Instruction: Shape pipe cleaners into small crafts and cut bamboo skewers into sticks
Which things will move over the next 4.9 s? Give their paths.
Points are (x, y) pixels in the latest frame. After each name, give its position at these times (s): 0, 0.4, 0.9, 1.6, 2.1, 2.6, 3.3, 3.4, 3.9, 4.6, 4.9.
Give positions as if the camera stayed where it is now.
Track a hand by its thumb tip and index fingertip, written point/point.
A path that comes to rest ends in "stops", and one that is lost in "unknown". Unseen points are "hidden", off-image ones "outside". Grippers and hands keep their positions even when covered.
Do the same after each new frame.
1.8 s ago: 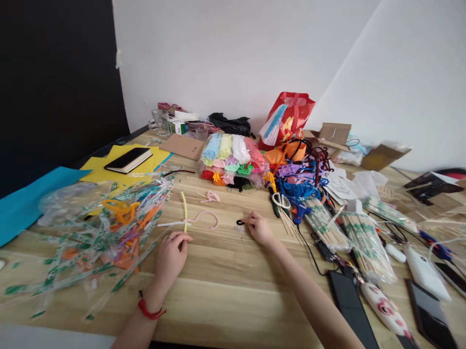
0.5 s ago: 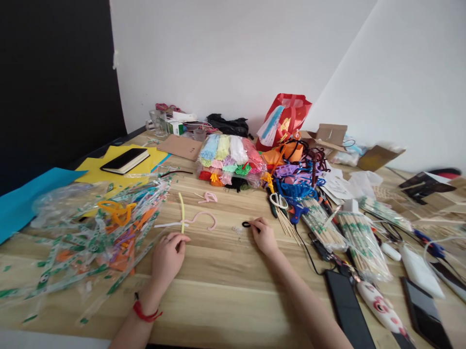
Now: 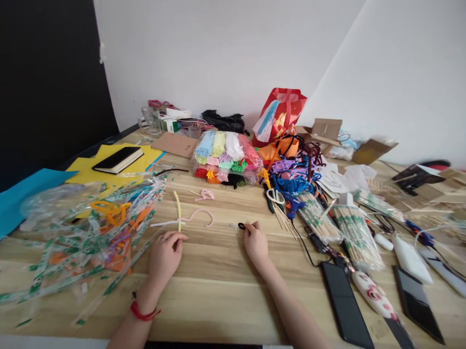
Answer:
black looped pipe cleaner: (242, 227) (252, 226) (264, 244) (276, 230) (255, 231) (246, 235) (259, 231) (268, 228) (266, 230) (260, 251) (242, 235)
right hand: (249, 229)/(242, 227) (256, 227)/(250, 224) (268, 242)/(267, 241) (281, 231)/(278, 230) (263, 234)/(259, 232) (255, 239)/(249, 235) (265, 234)/(260, 230) (271, 231)/(267, 228) (272, 233)/(268, 230) (263, 247)/(263, 247) (245, 234)/(245, 234)

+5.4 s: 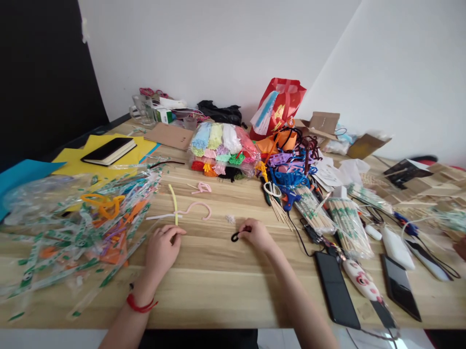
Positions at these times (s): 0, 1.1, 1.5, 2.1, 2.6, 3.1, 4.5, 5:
black looped pipe cleaner: (236, 237) (233, 225) (231, 222) (212, 237) (207, 238) (226, 239) (248, 246) (257, 243)
right hand: (241, 233)/(241, 233) (238, 226)/(237, 227) (235, 225)/(235, 226) (219, 234)/(221, 236) (215, 237)/(216, 239) (233, 238)/(235, 240) (250, 240)/(255, 240) (257, 236)/(257, 237)

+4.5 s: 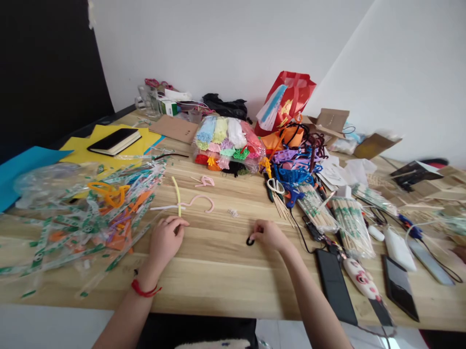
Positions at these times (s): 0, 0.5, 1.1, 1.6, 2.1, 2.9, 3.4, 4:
black looped pipe cleaner: (250, 240) (259, 237) (249, 220) (256, 232) (281, 219) (247, 241) (247, 227) (239, 217)
left hand: (181, 226)/(188, 227) (182, 226)/(188, 227) (182, 226)/(188, 227) (183, 225)/(187, 224) (269, 289)/(273, 263) (242, 237)/(246, 230) (212, 213)/(215, 210) (219, 220)/(221, 220)
right hand: (252, 235)/(256, 235) (259, 231)/(259, 232) (257, 220)/(255, 222) (260, 227)/(260, 230) (290, 221)/(288, 220) (258, 248)/(254, 241) (255, 236)/(251, 228) (246, 226)/(242, 222)

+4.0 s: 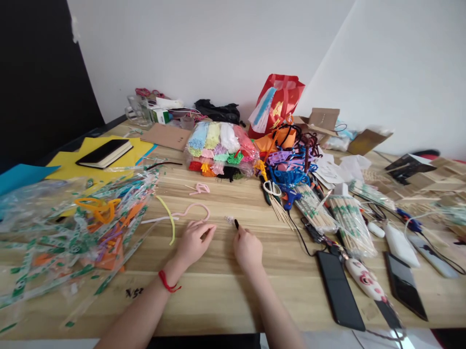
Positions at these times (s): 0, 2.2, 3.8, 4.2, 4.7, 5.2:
black looped pipe cleaner: (237, 224) (233, 218) (260, 206) (272, 208) (241, 220) (236, 217)
yellow pipe cleaner: (170, 216) (171, 196) (248, 178) (250, 185) (252, 193) (252, 193)
long curved pink pipe cleaner: (186, 209) (190, 207) (235, 195) (241, 196) (249, 198) (249, 198)
small twisted pink pipe cleaner: (202, 188) (202, 188) (253, 177) (247, 181) (238, 185) (238, 185)
left hand: (214, 230)/(217, 229) (182, 210)/(178, 211) (256, 185)/(251, 189) unknown
right hand: (243, 233)/(240, 229) (238, 224)/(232, 219) (262, 212)/(258, 209) (273, 215)/(270, 207) (244, 229)/(242, 228) (236, 228)/(235, 219)

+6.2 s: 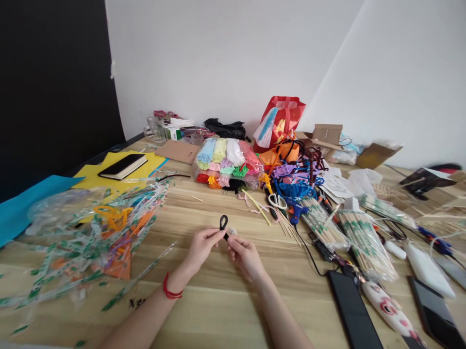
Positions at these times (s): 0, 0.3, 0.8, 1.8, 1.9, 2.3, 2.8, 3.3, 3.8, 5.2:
black looped pipe cleaner: (224, 227) (223, 229) (221, 228) (209, 223) (207, 221) (170, 201) (154, 203) (156, 200) (190, 211) (246, 193)
left hand: (226, 232)/(228, 236) (224, 232)/(224, 236) (224, 235)/(229, 234) (211, 223)/(211, 230) (208, 221)/(210, 225) (173, 207)/(173, 214) (155, 206)/(158, 215) (157, 207)/(160, 215) (190, 211)/(190, 205) (245, 199)/(243, 205)
right hand: (230, 240)/(225, 240) (227, 244)/(223, 235) (229, 242)/(223, 242) (265, 225)/(267, 219) (259, 223)/(259, 215) (192, 213)/(172, 205) (182, 198)/(169, 189) (179, 208)/(166, 194) (251, 200)/(255, 202) (249, 187)/(246, 196)

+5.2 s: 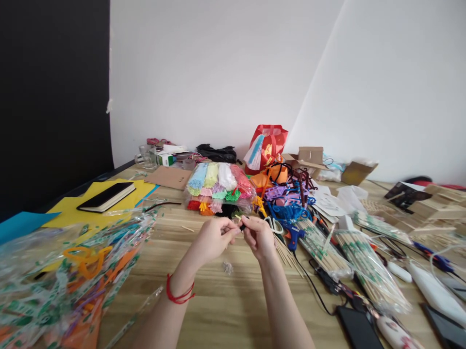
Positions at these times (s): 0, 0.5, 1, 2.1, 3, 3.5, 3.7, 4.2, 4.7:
black looped pipe cleaner: (240, 223) (223, 246) (224, 247) (224, 229) (224, 229) (223, 224) (225, 226) (225, 228) (227, 225)
left hand: (239, 230)/(238, 236) (235, 240)/(228, 253) (234, 239)/(232, 251) (227, 217)/(223, 223) (226, 217)/(222, 221) (226, 216)/(230, 223) (228, 216)/(228, 227) (229, 223)/(228, 233) (228, 214)/(231, 228)
right hand: (243, 216)/(240, 225) (236, 223)/(230, 228) (240, 218)/(238, 228) (231, 224)/(229, 233) (224, 230)/(220, 237) (220, 230)/(223, 244) (222, 231)/(225, 245) (224, 233)/(222, 241) (225, 230)/(229, 244)

